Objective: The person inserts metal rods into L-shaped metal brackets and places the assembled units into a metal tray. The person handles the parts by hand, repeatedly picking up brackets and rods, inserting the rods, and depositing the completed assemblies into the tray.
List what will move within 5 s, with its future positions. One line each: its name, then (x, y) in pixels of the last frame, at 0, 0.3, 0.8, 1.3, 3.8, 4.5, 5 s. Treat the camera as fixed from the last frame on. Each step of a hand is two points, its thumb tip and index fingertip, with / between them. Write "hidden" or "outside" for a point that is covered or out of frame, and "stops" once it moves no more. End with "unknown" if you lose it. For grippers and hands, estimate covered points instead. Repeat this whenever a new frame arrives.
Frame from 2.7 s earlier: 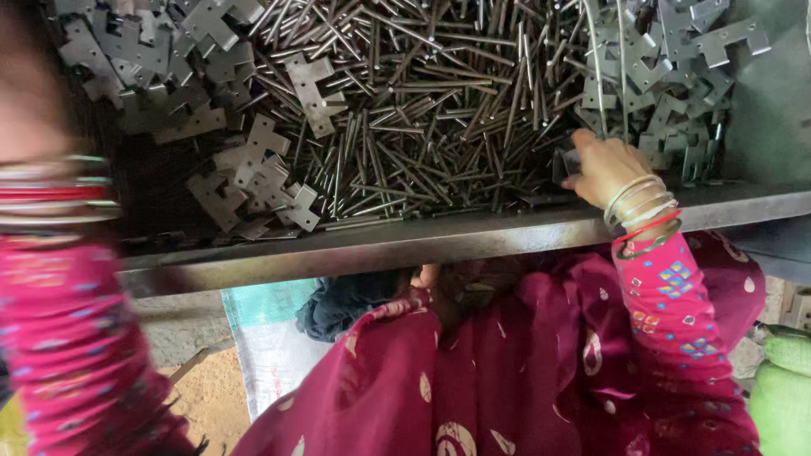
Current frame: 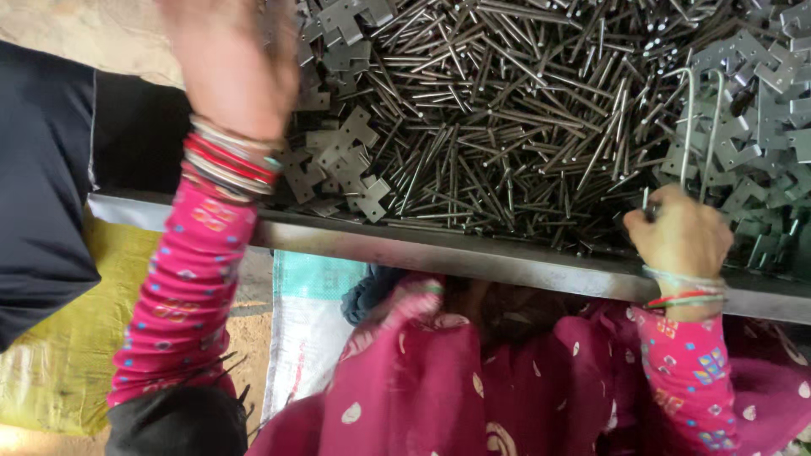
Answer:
notched metal hinge bracket: (648, 205) (691, 172) (613, 193) (508, 163) hidden hidden hidden
notched metal hinge bracket: hidden hidden (337, 23) (361, 9) hidden hidden hidden
notched metal hinge bracket: hidden hidden hidden hidden (610, 182) (510, 149) (663, 139)
notched metal hinge bracket: hidden hidden hidden hidden hidden (357, 117) (358, 53)
left hand: (275, 22)/outside (370, 96)/(355, 78) (347, 84)/(347, 43) (356, 22)/outside (326, 57)/(312, 30) (355, 141)/(345, 122) (361, 43)/(363, 44)
right hand: (633, 213)/(656, 208) (757, 214)/(757, 203) (665, 156)/(588, 167) (501, 182)/(514, 163) (698, 188)/(678, 181) (509, 170)/(515, 149) (661, 112)/(641, 118)

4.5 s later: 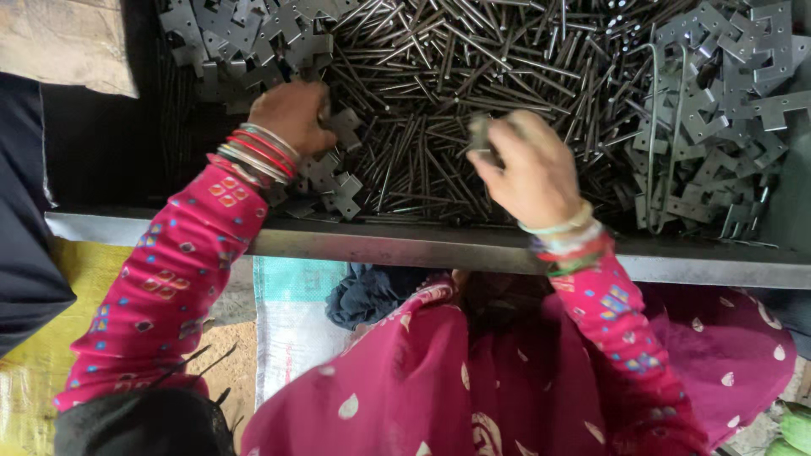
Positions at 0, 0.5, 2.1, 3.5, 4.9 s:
two-pronged bent wire rake: (665, 133) (665, 133) (689, 116) outside (345, 171)
notched metal hinge bracket: (482, 137) (631, 119) hidden hidden hidden
notched metal hinge bracket: (327, 111) (318, 44) hidden hidden hidden
left hand: (327, 137)/(315, 117) (320, 33)/(322, 35) (179, 10)/outside (231, 165)/(211, 153) (150, 139)/(126, 117)
right hand: (482, 158)/(486, 137) (628, 92)/(609, 99) (690, 151)/(701, 149) (273, 40)/outside (412, 156)/(359, 130)

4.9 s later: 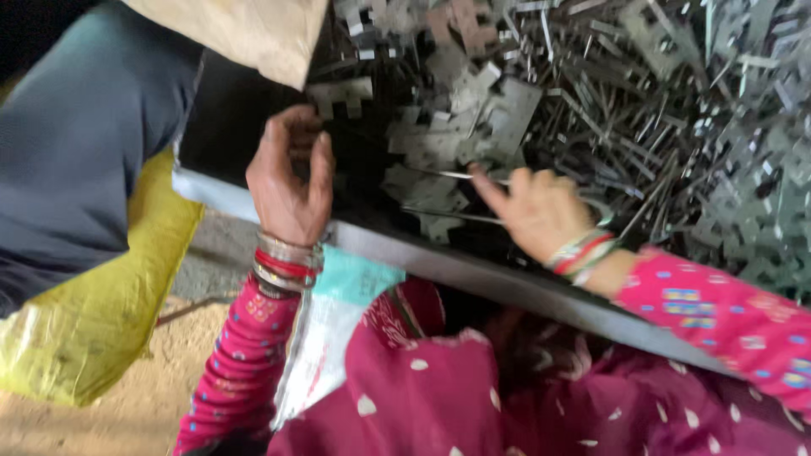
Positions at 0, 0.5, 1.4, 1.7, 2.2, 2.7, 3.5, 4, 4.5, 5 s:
two-pronged bent wire rake: (469, 198) (578, 219) (656, 237) (708, 215) (631, 192) (756, 248) (685, 209) (764, 270) (737, 281) (668, 239)
left hand: (322, 131)/(311, 109) (351, 175)/(349, 157) (452, 116)/(447, 100) (574, 214)/(580, 188) (594, 241)/(619, 216) (703, 239)/(767, 209) (634, 182)/(696, 170) (740, 253)/(742, 212) (680, 252)/(765, 259) (613, 224)/(680, 203)
right hand: (514, 196)/(472, 162) (654, 228)/(597, 183) (664, 275)/(705, 243) (686, 268)/(679, 237) (644, 262)/(661, 237) (624, 278)/(631, 296) (618, 282)/(626, 298) (611, 283)/(620, 296) (625, 293)/(629, 299) (615, 292)/(624, 310)

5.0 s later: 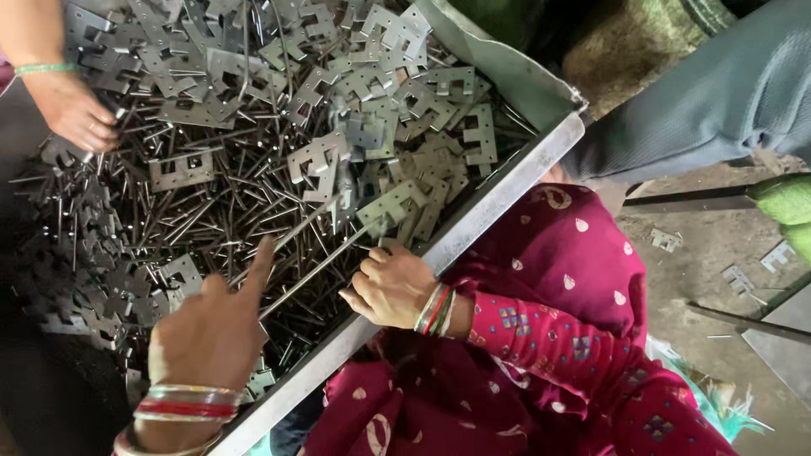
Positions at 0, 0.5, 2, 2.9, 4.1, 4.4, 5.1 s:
two-pronged bent wire rake: (302, 256) (456, 156) (222, 242) (371, 228) stops
notched metal hinge bracket: hidden hidden hidden (306, 313) (337, 194) (252, 318) (284, 241)
notched metal hinge bracket: hidden hidden hidden hidden (245, 298) (186, 349) (146, 366)
left hand: (245, 314)/(270, 239) (403, 180)/(439, 139) (194, 324)/(170, 257) (224, 281)/(206, 262) (256, 304)/(243, 306) (104, 359)/(168, 338) (127, 370)/(125, 360)
right hand: (345, 301)/(373, 293) (349, 308)/(351, 286) (303, 293)/(326, 273) (305, 314)/(299, 300) (323, 157)/(313, 174) (259, 323)/(256, 309) (261, 248)/(261, 246)

